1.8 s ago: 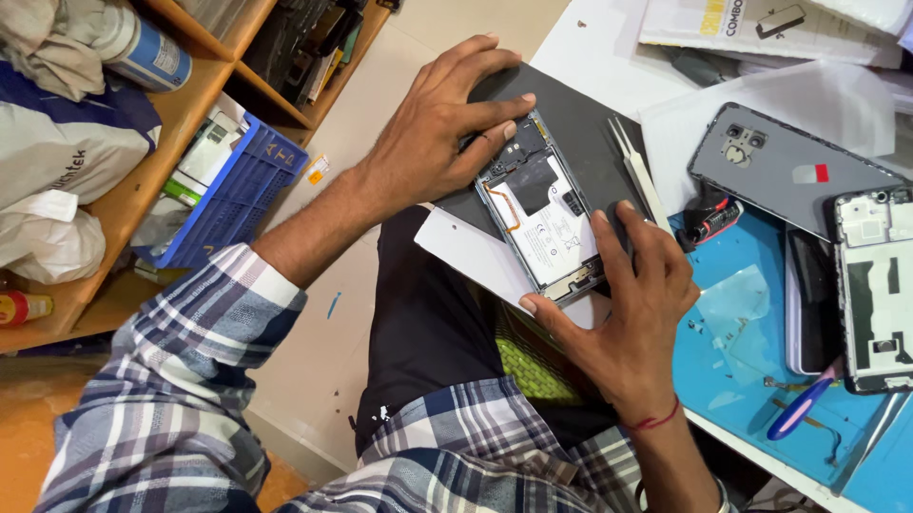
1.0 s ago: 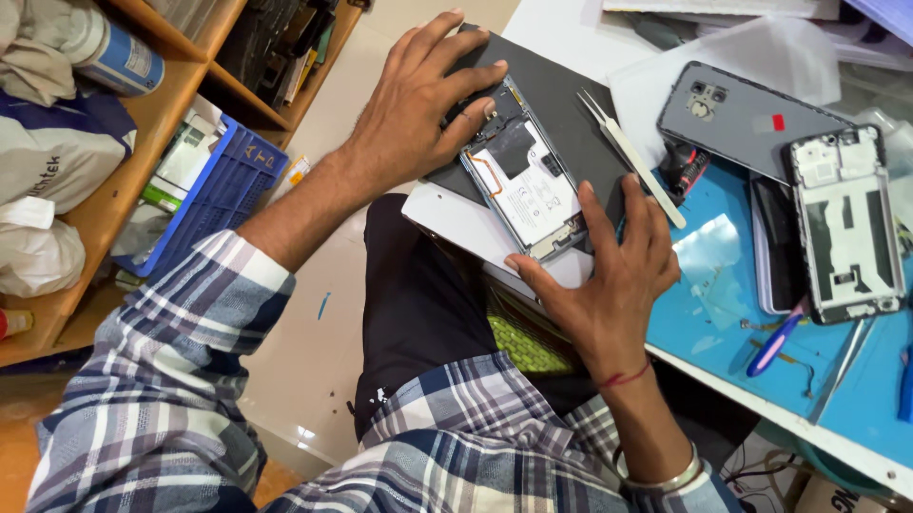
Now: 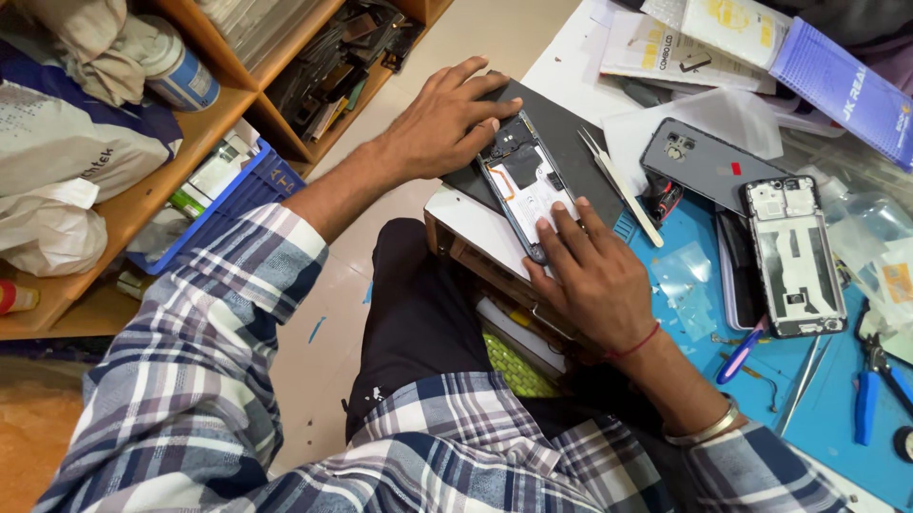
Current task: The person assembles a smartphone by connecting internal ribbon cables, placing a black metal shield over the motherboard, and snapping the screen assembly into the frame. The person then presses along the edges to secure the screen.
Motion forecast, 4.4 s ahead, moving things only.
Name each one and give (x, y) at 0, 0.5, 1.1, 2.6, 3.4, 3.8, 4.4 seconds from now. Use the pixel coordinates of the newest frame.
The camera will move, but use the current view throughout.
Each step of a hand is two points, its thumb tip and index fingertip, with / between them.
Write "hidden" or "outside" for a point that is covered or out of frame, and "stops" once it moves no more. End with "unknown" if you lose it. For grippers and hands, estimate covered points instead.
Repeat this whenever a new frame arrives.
blue-framed smartphone with open back: (526, 182) (553, 170) (585, 146) (576, 152) (575, 139) stops
left hand: (494, 124)/(516, 103) (506, 114)/(525, 99) (563, 137)/(571, 111) (562, 138)/(564, 116) (560, 136)/(565, 117) (572, 131)/(583, 115) (576, 131)/(588, 107)
right hand: (533, 261)/(543, 223) (592, 219)/(599, 196) (625, 189)/(636, 167) (584, 129)/(596, 126) (580, 146)/(599, 144) (583, 142)/(594, 131) (585, 144)/(591, 117)

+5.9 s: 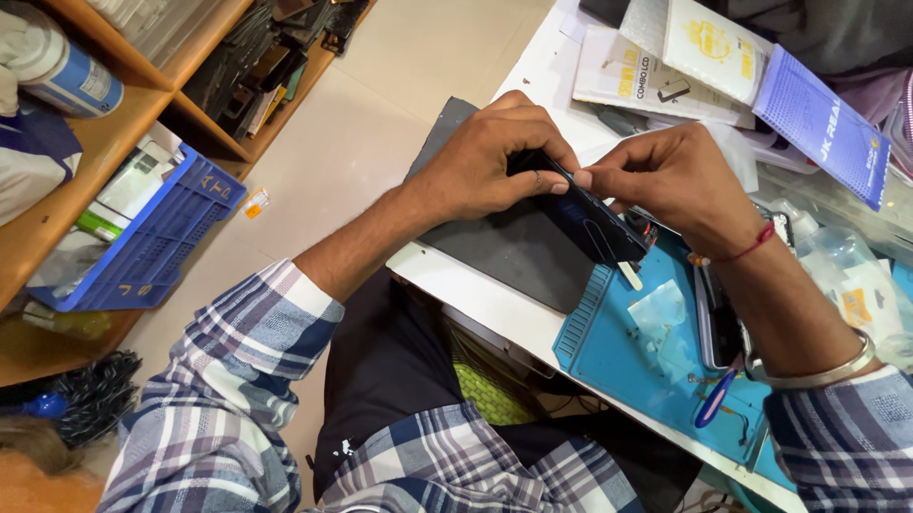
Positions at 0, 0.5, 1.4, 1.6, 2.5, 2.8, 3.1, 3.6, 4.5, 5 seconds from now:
blue-framed smartphone with open back: (585, 211) (587, 203) (857, 493) outside outside outside outside outside outside outside
left hand: (566, 194)/(568, 174) (577, 195)/(581, 171) outside outside outside outside outside outside outside outside
right hand: (590, 179)/(593, 186) (589, 217)/(601, 193) (846, 467)/(905, 455) (841, 466)/(899, 452) outside outside outside outside outside outside

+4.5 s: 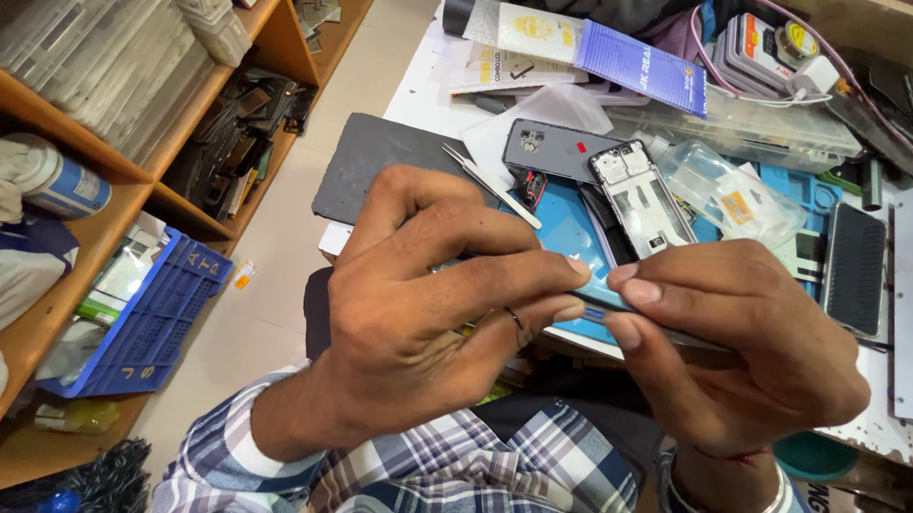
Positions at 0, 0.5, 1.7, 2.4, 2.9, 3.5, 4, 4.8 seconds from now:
blue-framed smartphone with open back: (598, 296) (613, 326) (611, 327) (617, 324) (610, 340) (617, 343) (593, 313) (551, 299)
left hand: (573, 301)/(573, 266) (595, 339)/(592, 287) (591, 332)/(589, 292) (597, 334)/(593, 290) (563, 356)/(568, 315) (584, 351)/(576, 321) (577, 325)/(561, 301) (515, 314)/(509, 275)
right hand: (613, 300)/(646, 275) (631, 341)/(670, 302) (618, 337)/(653, 311) (635, 348)/(655, 307) (641, 363)/(652, 381) (636, 355)/(656, 329) (621, 315)/(613, 289) (599, 322)/(603, 280)

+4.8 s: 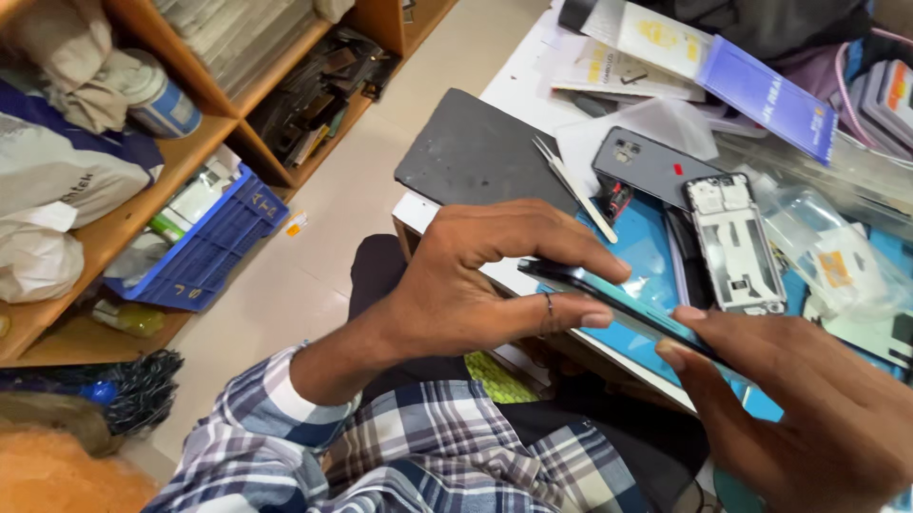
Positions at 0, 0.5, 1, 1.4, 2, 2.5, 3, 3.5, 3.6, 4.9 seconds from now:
blue-framed smartphone with open back: (635, 313) (622, 317) (625, 327) (626, 322) (649, 322) (632, 331) (629, 338) (644, 348) (645, 346) (582, 334)
left hand: (601, 320)/(605, 279) (584, 312)/(593, 287) (602, 340)/(612, 302) (596, 330)/(602, 296) (616, 320)/(619, 287) (652, 351)/(658, 299) (650, 363)/(651, 318) (632, 377)/(631, 331) (623, 379)/(623, 333) (571, 279)/(595, 263)
right hand: (671, 348)/(691, 307) (652, 342)/(678, 304) (642, 344)/(659, 302) (663, 342)/(687, 312) (638, 347)/(652, 325) (639, 357)/(665, 331) (637, 358)/(669, 338) (659, 352)/(699, 341) (677, 359)/(715, 346) (658, 301)/(648, 287)

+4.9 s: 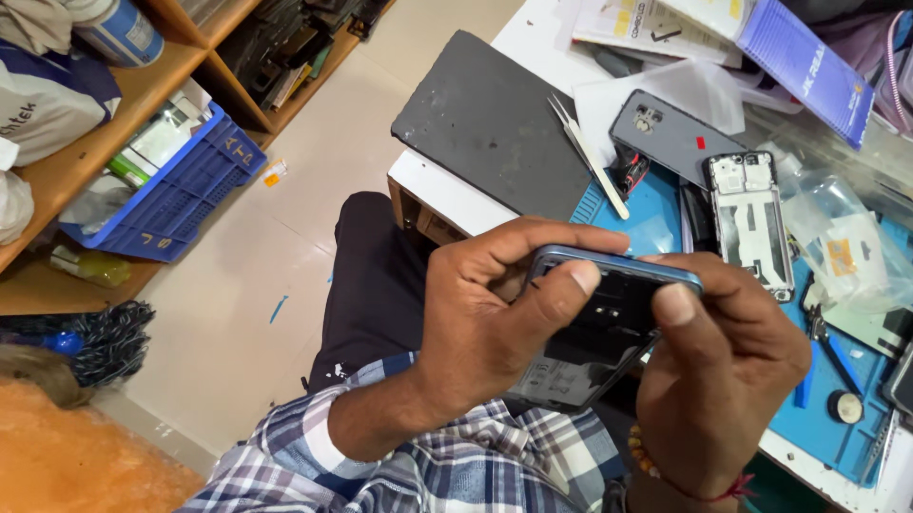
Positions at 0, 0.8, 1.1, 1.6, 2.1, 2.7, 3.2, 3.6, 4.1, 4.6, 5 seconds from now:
blue-framed smartphone with open back: (588, 331) (635, 371) (636, 396) (631, 395) (602, 353) (596, 349) (606, 348) (614, 349) (571, 323) (578, 332) (554, 329)
left hand: (583, 273)/(607, 252) (640, 378)/(637, 343) (644, 413)/(642, 379) (641, 402)/(639, 371) (616, 295)/(617, 314) (614, 314)/(614, 297) (608, 322)/(596, 303) (598, 335)/(591, 315) (531, 265)/(549, 279) (538, 284)/(557, 299) (485, 225)/(520, 247)
right hand: (674, 297)/(661, 278) (678, 389)/(672, 370) (676, 418)/(675, 402) (654, 400)/(669, 405) (660, 334)/(653, 337) (665, 309)/(654, 322) (653, 365)/(637, 327) (670, 368)/(649, 325) (593, 341)/(618, 319) (587, 355)/(617, 337) (555, 368)/(586, 327)

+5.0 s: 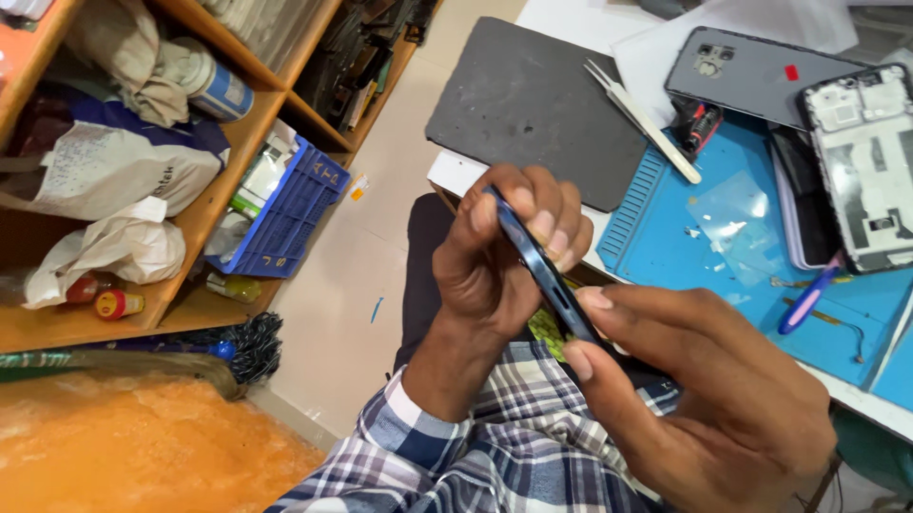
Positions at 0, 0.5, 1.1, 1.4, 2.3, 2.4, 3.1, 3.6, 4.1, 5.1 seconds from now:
blue-framed smartphone with open back: (568, 306) (552, 299) (566, 284) (570, 288) (576, 278) (573, 276) (575, 290) (574, 303) (578, 302) (644, 321)
left hand: (479, 209)/(522, 225) (463, 194)/(506, 213) (484, 200)/(524, 221) (488, 197)/(528, 218) (512, 180)/(540, 181) (522, 184)/(541, 178) (595, 242)/(591, 219) (600, 273)/(582, 255) (591, 279)/(574, 254) (618, 341)/(622, 305)
right hand: (574, 348)/(604, 301) (561, 319)/(589, 296) (576, 306)/(603, 297) (571, 301)/(603, 293) (620, 280)/(630, 251) (631, 261)/(634, 237) (642, 264)/(627, 246) (633, 274)/(640, 249) (626, 285)/(630, 249) (664, 353)/(679, 314)

